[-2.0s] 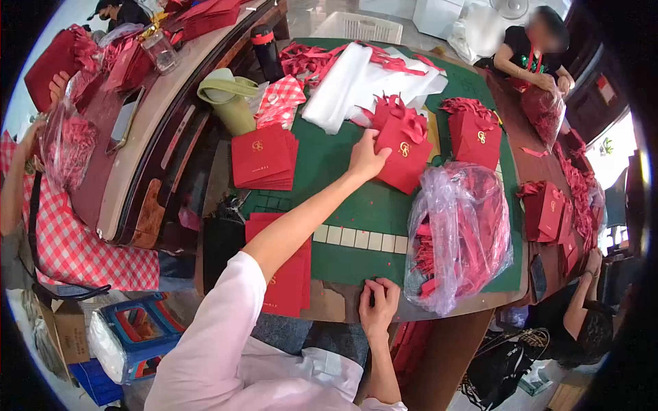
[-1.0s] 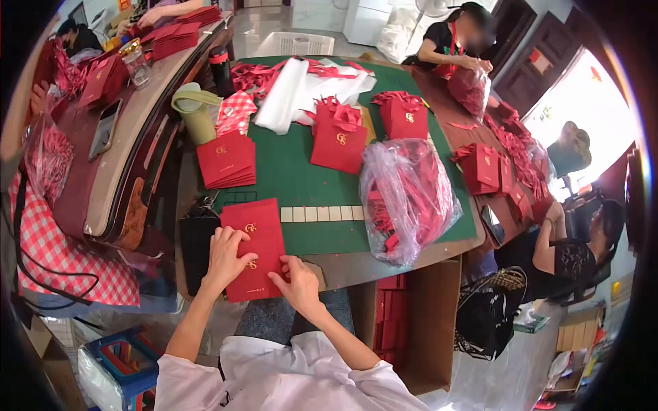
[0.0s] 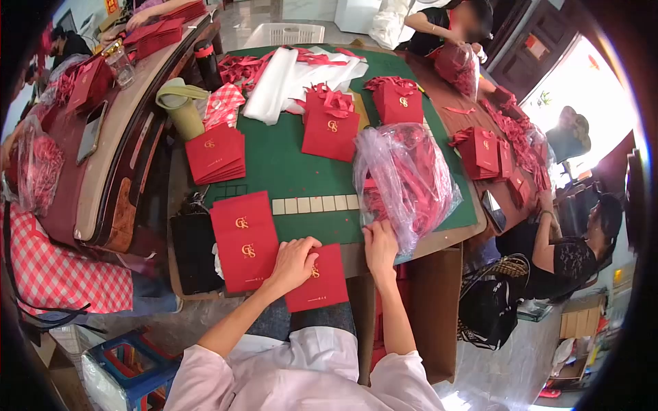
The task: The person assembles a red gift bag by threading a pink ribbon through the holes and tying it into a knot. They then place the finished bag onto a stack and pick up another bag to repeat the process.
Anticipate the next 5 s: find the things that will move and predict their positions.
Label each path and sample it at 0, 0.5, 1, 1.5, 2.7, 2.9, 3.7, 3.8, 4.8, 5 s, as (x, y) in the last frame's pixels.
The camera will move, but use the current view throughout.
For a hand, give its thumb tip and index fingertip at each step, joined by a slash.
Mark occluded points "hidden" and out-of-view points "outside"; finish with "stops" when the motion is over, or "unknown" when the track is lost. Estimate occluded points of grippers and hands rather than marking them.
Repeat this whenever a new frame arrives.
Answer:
red gift bag with gold logo: (317, 278) (326, 271) (323, 267) (318, 264) (318, 264) (318, 264) (312, 246) (312, 246) (318, 262) (317, 269)
red gift bag with gold logo: (249, 261) (249, 261) (249, 261) (249, 261) (249, 261) (249, 261) (246, 249) stops
clear plastic bag of ribbons: (405, 185) (406, 182) (401, 190) (401, 189) (400, 189) (399, 191) stops
pink ribbon: hidden hidden hidden hidden hidden hidden hidden hidden (360, 269) (338, 277)
left hand: (315, 254)/(317, 247) (321, 247)/(323, 238) (319, 241)/(320, 229) (378, 239)/(385, 201) (366, 249)/(377, 228) (363, 272)/(373, 236) (253, 281)/(257, 259) (253, 281)/(258, 260) (321, 255)/(316, 229) (320, 263)/(314, 240)
right hand: (369, 229)/(370, 225) (380, 207)/(386, 186) (377, 215)/(384, 211) (374, 231)/(381, 219) (400, 231)/(410, 201) (399, 242)/(401, 214) (298, 277)/(302, 247) (298, 276)/(301, 250) (337, 305)/(341, 299) (321, 312)/(324, 309)

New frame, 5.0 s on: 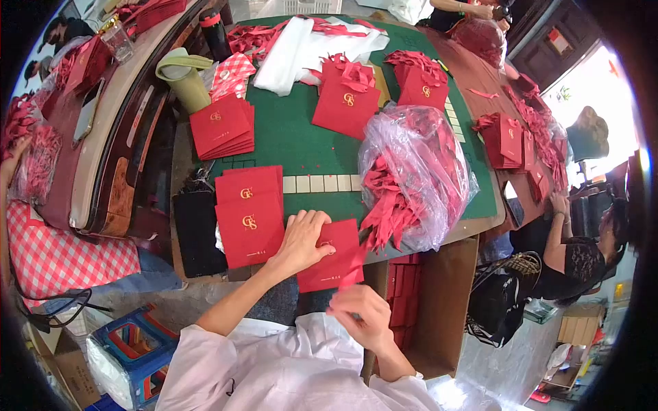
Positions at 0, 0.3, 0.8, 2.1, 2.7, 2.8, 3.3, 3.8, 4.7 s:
red gift bag with gold logo: (329, 256) (328, 265) (328, 267) (331, 268) (322, 268) (324, 276) (313, 255) (316, 249) (316, 249)
pink ribbon: (353, 269) (345, 253) (345, 253) (352, 268) (354, 273) (354, 267) (339, 254) (335, 229) (340, 234)
left hand: (332, 248)/(326, 223) (327, 249)/(328, 236) (325, 252)/(333, 239) (327, 259)/(335, 252) (338, 261)/(338, 256) (348, 276)/(344, 270) (323, 236)/(317, 228) (333, 273)/(337, 263) (309, 248)/(305, 239)
right hand: (331, 307)/(334, 305) (344, 249)/(344, 244) (344, 246)/(347, 244) (347, 248)/(350, 246) (341, 244)/(340, 247) (345, 232)/(344, 234) (353, 280)/(360, 275) (335, 241)/(336, 242) (343, 278)/(347, 274)

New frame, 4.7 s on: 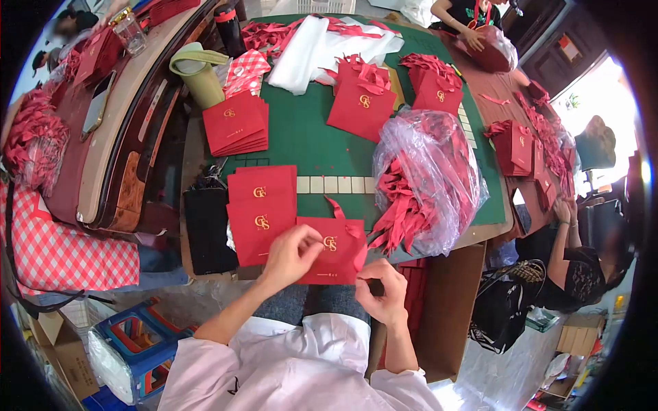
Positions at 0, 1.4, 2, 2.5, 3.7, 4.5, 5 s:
red gift bag with gold logo: (329, 251) (330, 255) (328, 256) (331, 257) (333, 260) (335, 259) (342, 265)
pink ribbon: (355, 237) (350, 231) (333, 239) (335, 255) (332, 241) (338, 230) (353, 221)
left hand: (323, 250)/(318, 240) (310, 231)/(310, 227) (321, 242)/(315, 233) (324, 237)/(320, 235) (329, 216)/(324, 209) (328, 218)/(328, 198) (322, 261)/(319, 223)
right hand: (357, 281)/(361, 277) (317, 237)/(323, 236) (337, 231)/(336, 226) (327, 226)/(327, 224) (342, 210)/(346, 211) (352, 212)/(351, 213) (365, 194)/(365, 197)

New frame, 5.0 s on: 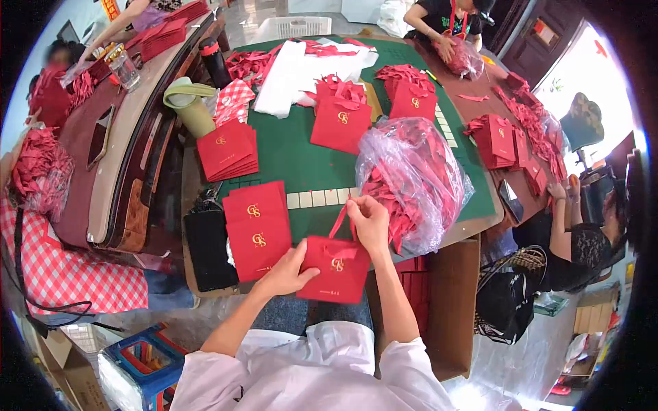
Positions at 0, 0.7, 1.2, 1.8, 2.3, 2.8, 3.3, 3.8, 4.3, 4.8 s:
red gift bag with gold logo: (334, 270) (316, 251) (333, 254) (331, 259) (331, 262) (331, 263) (335, 266) stops
pink ribbon: (340, 228) (310, 212) (311, 220) (308, 217) (308, 217) (315, 223) (320, 228) (314, 227) (326, 235) (322, 234)
pink ribbon: hidden hidden hidden (372, 240) (350, 254) (343, 249) (342, 249) (341, 246) (353, 264) (351, 255)
left hand: (316, 268)/(309, 233) (301, 243)/(299, 221) (327, 266)/(329, 247) (328, 249)/(328, 233) (330, 247)/(332, 231) (333, 249)/(337, 237) (334, 252)/(341, 242) (338, 252)/(334, 240) (344, 261)/(347, 257) (342, 259)/(338, 253)
right hand: (349, 202)/(349, 206) (309, 283)/(322, 242) (343, 269)/(336, 268) (366, 256)/(367, 250) (344, 254)/(350, 251) (344, 247)/(352, 249) (346, 247)/(352, 248) (349, 239)/(352, 235) (354, 252)/(351, 249) (352, 228)/(354, 229)

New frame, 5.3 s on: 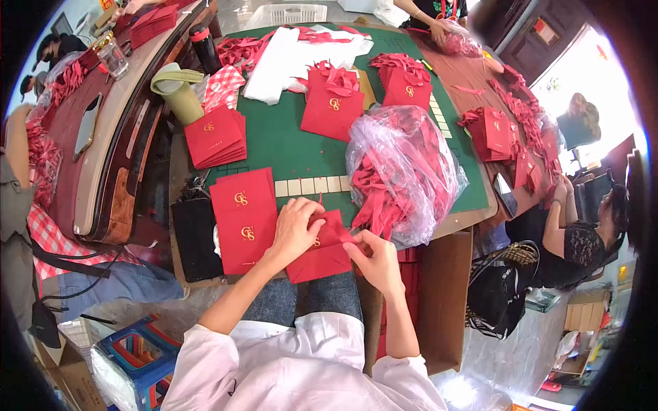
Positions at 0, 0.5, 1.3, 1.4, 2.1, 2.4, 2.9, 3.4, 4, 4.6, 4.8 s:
red gift bag with gold logo: (317, 247) (309, 249) (309, 249) (310, 254) (313, 259) (313, 259) (318, 256) (317, 257) (318, 263) stops
pink ribbon: (341, 232) (323, 240) (329, 250) (328, 243) (329, 240) (332, 240) (328, 237) (333, 239) (322, 275) (323, 269) (324, 270)
left hand: (319, 217)/(317, 210) (330, 261)/(337, 258) (294, 243)/(288, 228) (286, 237)/(281, 220) (290, 245)/(292, 231) (291, 243)/(291, 233) (293, 242)/(293, 236) (300, 241)/(299, 235) (308, 251)/(309, 248) (308, 231)/(304, 231) (312, 232)/(306, 231)
right hand: (347, 245)/(353, 246) (335, 228)/(340, 221) (335, 277)/(335, 273) (317, 263)/(321, 260) (308, 249)/(310, 245) (304, 246)/(309, 245) (303, 245)/(308, 244) (307, 247)/(310, 242) (315, 239)/(317, 239) (345, 216)/(347, 217) (334, 224)/(340, 224)

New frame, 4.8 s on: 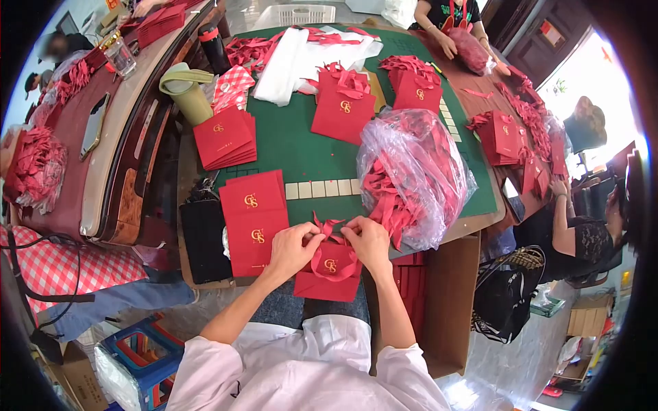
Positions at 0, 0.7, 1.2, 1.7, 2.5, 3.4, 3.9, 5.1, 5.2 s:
red gift bag with gold logo: (328, 271) (328, 269) (334, 254) (326, 267) (324, 113) (340, 121) stops
red gift bag with gold logo: (258, 244) (258, 244) (258, 244) (258, 244) (258, 244) (258, 244) (261, 245) (305, 269) (305, 268)
pink ribbon: (334, 273) (337, 272) (348, 260) (351, 213) (324, 86) (340, 95) stops
pink ribbon: hidden hidden hidden hidden hidden hidden (382, 233) (357, 236) (358, 235)
left hand: (323, 236)/(316, 235) (331, 241)/(328, 236) (320, 242)/(319, 218) (310, 278)/(308, 243) (310, 119)/(305, 103) (270, 181)/(265, 173) (270, 230)/(265, 212) (310, 241)/(312, 235) (312, 242)/(314, 236)
right hand: (344, 227)/(351, 228) (338, 234)/(336, 230) (361, 222)/(357, 223) (364, 185)/(361, 186) (329, 245)/(330, 239) (372, 245)/(365, 233) (379, 251)/(378, 244) (322, 251)/(325, 248) (322, 250)/(325, 247)

